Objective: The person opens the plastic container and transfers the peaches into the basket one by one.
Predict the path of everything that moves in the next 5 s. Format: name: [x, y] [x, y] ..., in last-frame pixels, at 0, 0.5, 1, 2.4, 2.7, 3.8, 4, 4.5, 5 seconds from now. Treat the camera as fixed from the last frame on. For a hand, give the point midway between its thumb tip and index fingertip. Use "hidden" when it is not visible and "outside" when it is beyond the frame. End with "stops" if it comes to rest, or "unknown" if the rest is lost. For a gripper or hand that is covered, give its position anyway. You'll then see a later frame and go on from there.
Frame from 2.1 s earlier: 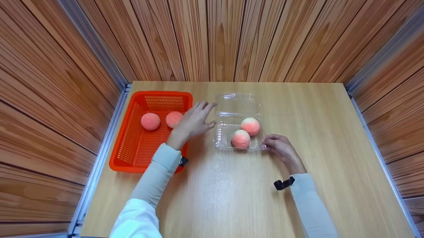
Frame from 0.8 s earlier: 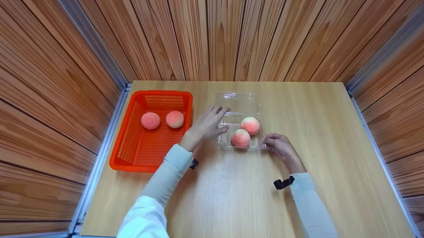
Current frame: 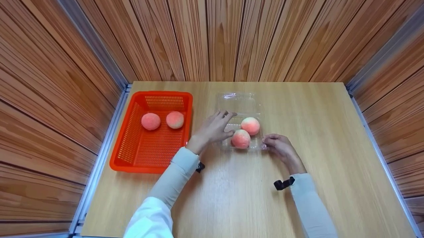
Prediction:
left hand: [239, 124] [242, 126] [243, 128] [244, 135] [245, 135] [247, 135] [245, 136] stops

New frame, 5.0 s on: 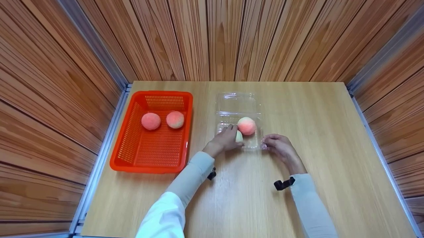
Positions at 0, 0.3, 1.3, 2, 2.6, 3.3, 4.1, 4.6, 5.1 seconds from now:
pink and pale yellow peach: [235, 137] [235, 137] [235, 136] [234, 136] [234, 136] [232, 134] [230, 132] stops

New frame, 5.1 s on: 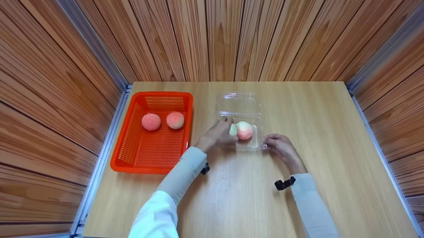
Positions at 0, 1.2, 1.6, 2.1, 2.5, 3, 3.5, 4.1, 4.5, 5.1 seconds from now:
pink and pale yellow peach: [229, 130] [227, 127] [226, 125] [223, 123] [221, 123] [219, 121] [217, 120] [213, 119] [212, 118] [210, 118]
left hand: [239, 130] [236, 126] [235, 123] [232, 121] [230, 119] [228, 119] [226, 117] [222, 116] stops

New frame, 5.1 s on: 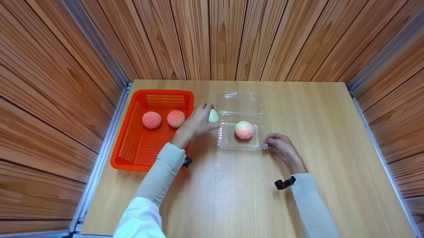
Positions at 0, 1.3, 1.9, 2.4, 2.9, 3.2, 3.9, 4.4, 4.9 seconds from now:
pink and pale yellow peach: [211, 117] [203, 115] [199, 114] [196, 113] [193, 112] [192, 112] [188, 112] [186, 112] [184, 113]
left hand: [220, 117] [213, 115] [208, 114] [205, 113] [202, 112] [201, 111] [196, 111] [194, 112] [192, 113]

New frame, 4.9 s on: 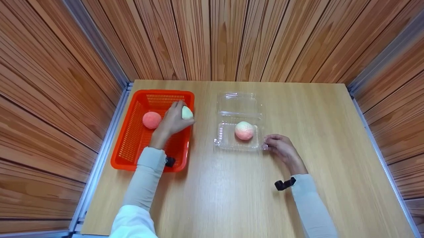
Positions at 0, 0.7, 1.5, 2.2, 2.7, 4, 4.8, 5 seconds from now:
pink and pale yellow peach: [185, 114] [182, 116] [179, 118] [176, 119] [175, 120] [172, 121] stops
left hand: [193, 113] [190, 115] [186, 118] [184, 120] [183, 120] [180, 119] [179, 123] [179, 123]

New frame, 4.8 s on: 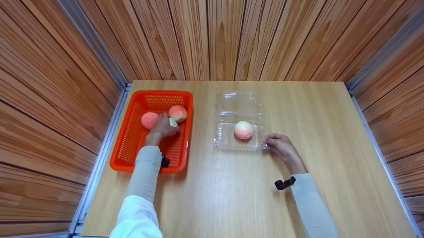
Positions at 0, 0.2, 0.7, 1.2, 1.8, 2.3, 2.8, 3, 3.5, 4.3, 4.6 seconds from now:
left hand: [178, 123] [178, 124] [181, 126] [180, 125] [179, 126] [178, 124] [177, 122] [176, 121] [176, 119] [181, 114] [182, 113]

